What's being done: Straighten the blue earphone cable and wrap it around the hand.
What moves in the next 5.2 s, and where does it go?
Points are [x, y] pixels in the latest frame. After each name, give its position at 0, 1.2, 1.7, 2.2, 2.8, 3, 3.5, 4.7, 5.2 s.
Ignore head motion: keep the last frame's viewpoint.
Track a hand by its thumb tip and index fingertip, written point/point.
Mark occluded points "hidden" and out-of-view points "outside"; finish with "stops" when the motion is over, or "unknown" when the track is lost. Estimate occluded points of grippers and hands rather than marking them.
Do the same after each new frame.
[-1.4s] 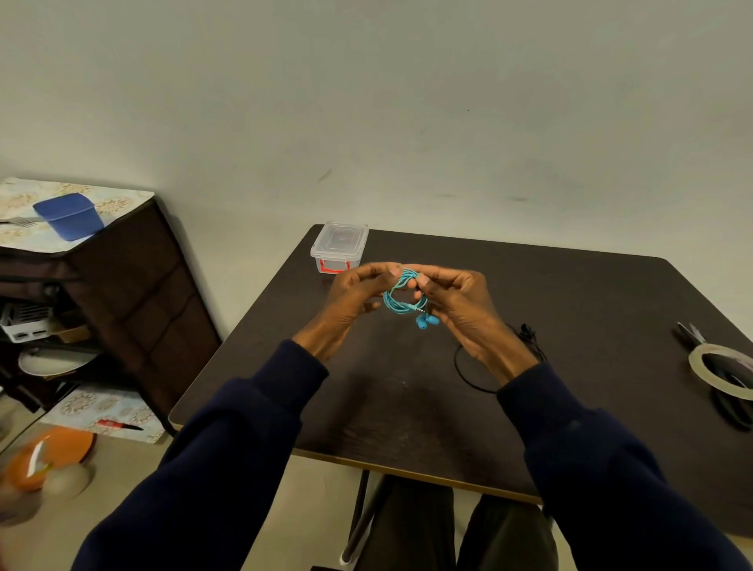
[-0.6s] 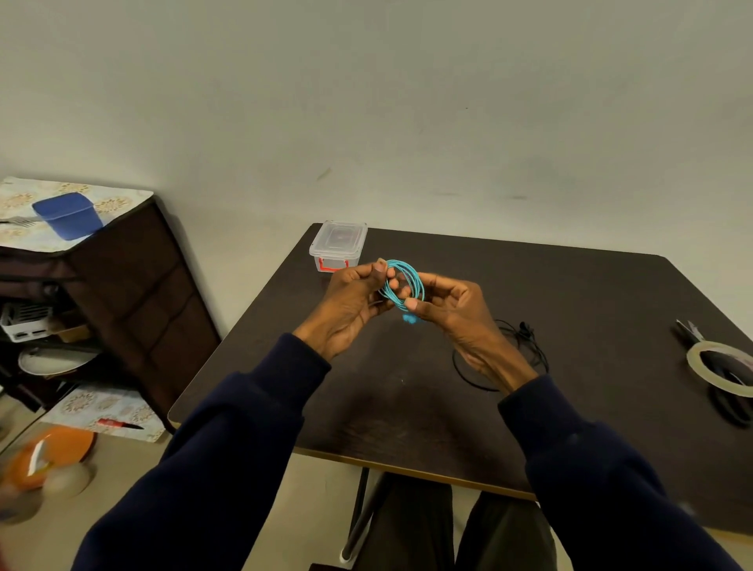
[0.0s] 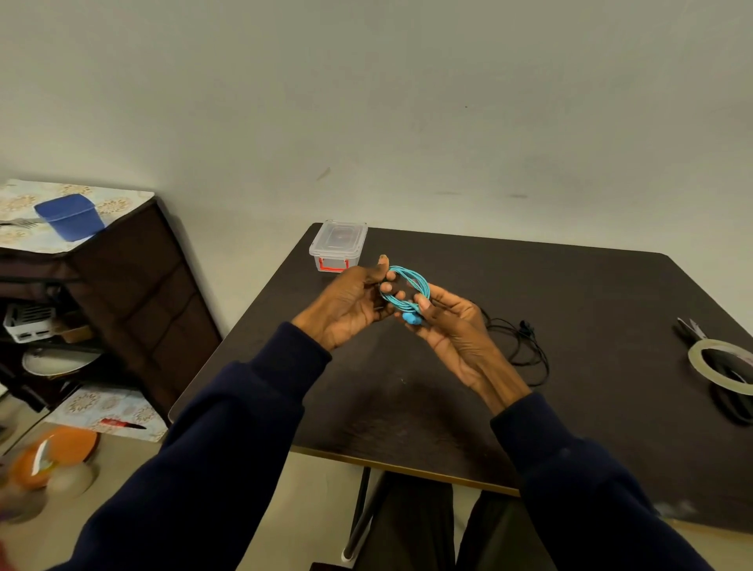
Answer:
blue earphones: [408, 293] [434, 323] [422, 378] [419, 383] [422, 382] [420, 385] stops
left hand: [388, 263]/[394, 278] [414, 311]/[419, 309] [405, 367]/[406, 371] [410, 368]/[415, 357] [410, 363]/[413, 355] [416, 372]/[417, 360] [409, 358]/[415, 355] [405, 372]/[401, 371] [407, 377]/[410, 369]
right hand: [419, 302]/[410, 287] [452, 328]/[447, 312] [437, 375]/[433, 371] [431, 371]/[434, 364] [442, 370]/[439, 358] [432, 373]/[428, 358] [429, 379]/[427, 361] [426, 389]/[421, 377] [424, 390]/[418, 375]

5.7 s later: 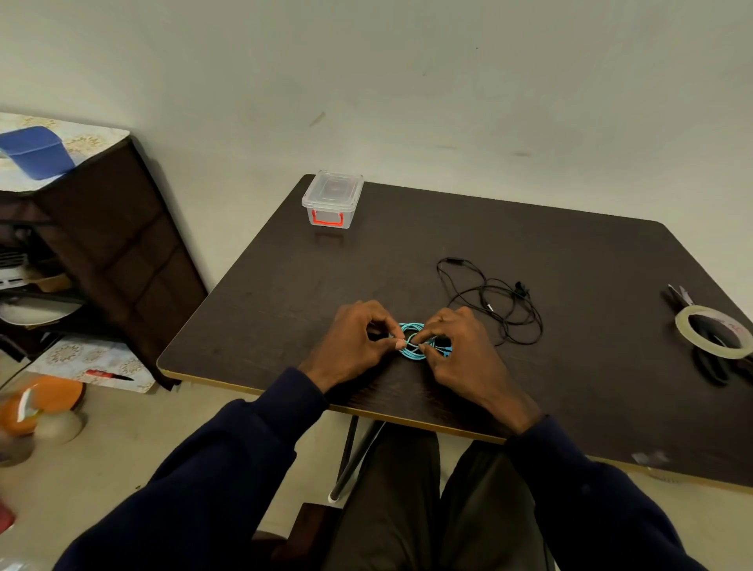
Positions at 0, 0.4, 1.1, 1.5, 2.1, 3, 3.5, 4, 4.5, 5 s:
left hand: [401, 342]/[400, 335] [399, 331]/[401, 324] [402, 334]/[409, 321] [412, 337]/[414, 333] [410, 341]/[412, 324] [412, 343]/[414, 330] [419, 338]/[419, 328] [425, 341]/[422, 324] [396, 331]/[406, 318] [365, 302]/[374, 297]
right hand: [419, 348]/[414, 335] [413, 352]/[411, 343] [423, 357]/[414, 351] [440, 321]/[434, 312] [419, 344]/[418, 339] [420, 338]/[421, 332] [423, 337]/[419, 326] [422, 340]/[422, 322] [438, 333]/[428, 321] [462, 310]/[454, 298]

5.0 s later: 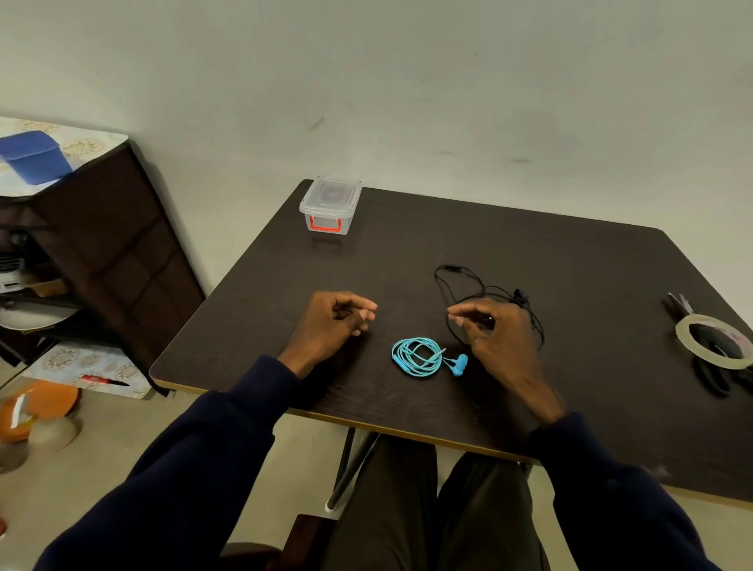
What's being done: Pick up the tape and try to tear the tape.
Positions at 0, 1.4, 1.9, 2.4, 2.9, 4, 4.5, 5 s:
roll of masking tape: [714, 340] [714, 340] [648, 319] [503, 296] [483, 303] [463, 296] [444, 287] [441, 296]
left hand: [362, 311]/[371, 306] [458, 283]/[463, 274] [468, 289]/[478, 284] [478, 300]/[484, 261] [474, 298]/[477, 286] [454, 287]/[457, 275] [429, 289]/[430, 265] [421, 286]/[425, 273]
right hand: [460, 320]/[452, 308] [621, 319]/[615, 315] [649, 339]/[645, 321] [516, 315]/[513, 293] [484, 299]/[485, 299] [482, 299]/[475, 291] [464, 287]/[454, 279] [453, 293]/[446, 294]

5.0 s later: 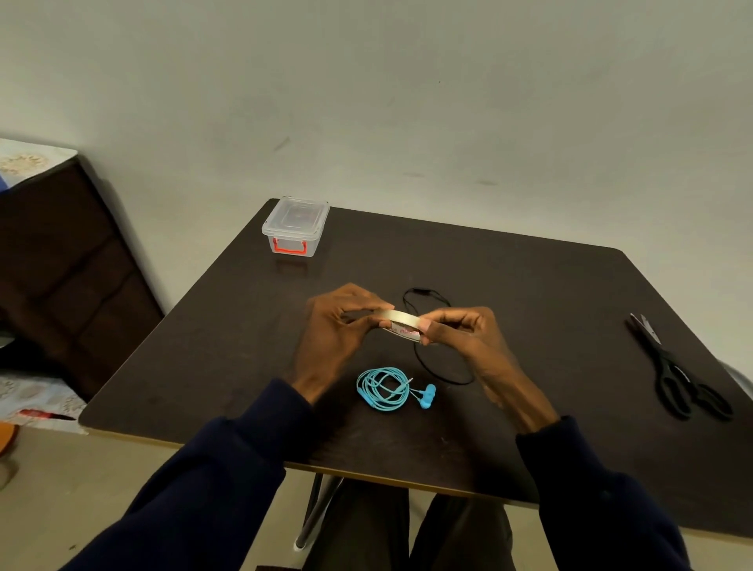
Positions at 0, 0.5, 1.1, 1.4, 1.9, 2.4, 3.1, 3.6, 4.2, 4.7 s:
roll of masking tape: [405, 326] [398, 328] [400, 334] [402, 337] [408, 342] [412, 340] [406, 341] [409, 351] [406, 345] [402, 349]
left hand: [385, 315]/[389, 301] [378, 314]/[381, 300] [382, 317]/[385, 302] [382, 320]/[388, 305] [383, 323]/[389, 307] [388, 324]/[396, 310] [376, 324]/[378, 311] [389, 330]/[396, 318] [379, 334]/[384, 318] [371, 329]/[376, 317]
right hand: [417, 323]/[411, 324] [419, 331]/[401, 324] [411, 331]/[402, 335] [413, 335]/[401, 337] [418, 343]/[410, 340] [418, 329]/[410, 335] [434, 343]/[414, 335] [426, 344]/[412, 344] [424, 342]/[413, 342] [427, 353]/[411, 347]

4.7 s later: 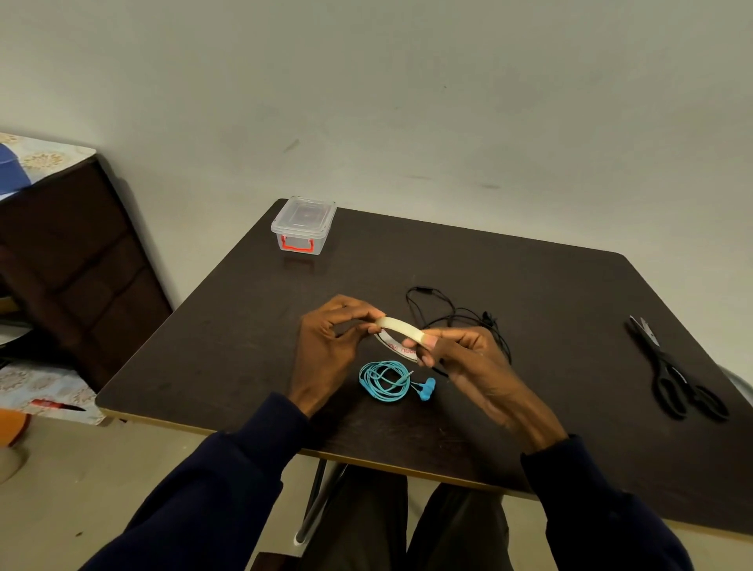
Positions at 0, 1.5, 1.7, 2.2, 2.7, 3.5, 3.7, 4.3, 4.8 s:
roll of masking tape: [402, 339] [400, 339] [402, 343] [414, 312] [423, 297] [432, 302] [427, 306] [420, 309] [420, 316]
left hand: [373, 322]/[379, 311] [375, 327]/[379, 313] [376, 332]/[379, 315] [393, 295]/[399, 284] [397, 288]/[397, 274] [407, 294]/[409, 268] [409, 292]/[416, 268] [390, 290]/[394, 278] [393, 306]/[397, 288]
right hand: [427, 346]/[411, 340] [422, 342]/[407, 339] [421, 346]/[407, 337] [421, 300]/[410, 314] [435, 294]/[423, 288] [443, 288]/[428, 293] [433, 289]/[422, 297] [447, 306]/[424, 304] [442, 314]/[425, 316]

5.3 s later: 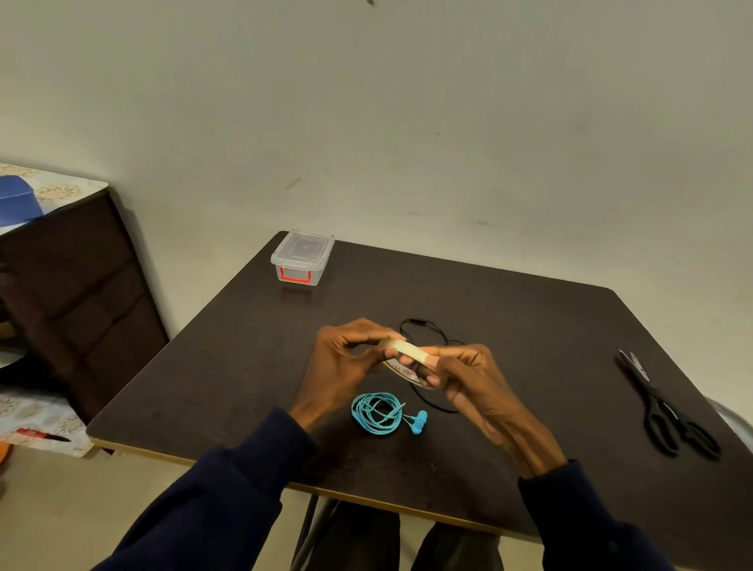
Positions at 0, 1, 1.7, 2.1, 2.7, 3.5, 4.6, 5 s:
left hand: [395, 344]/[399, 331] [395, 350]/[408, 338] [393, 354]/[401, 341] [391, 348]/[401, 333] [390, 342]/[394, 332] [390, 354]/[394, 336] [389, 357]/[391, 342] [379, 356]/[379, 340]
right hand: [429, 365]/[408, 356] [414, 357]/[411, 365] [424, 367]/[408, 370] [430, 373]/[407, 364] [438, 349]/[421, 354] [428, 362]/[417, 363] [432, 369]/[417, 370] [432, 375]/[415, 373]

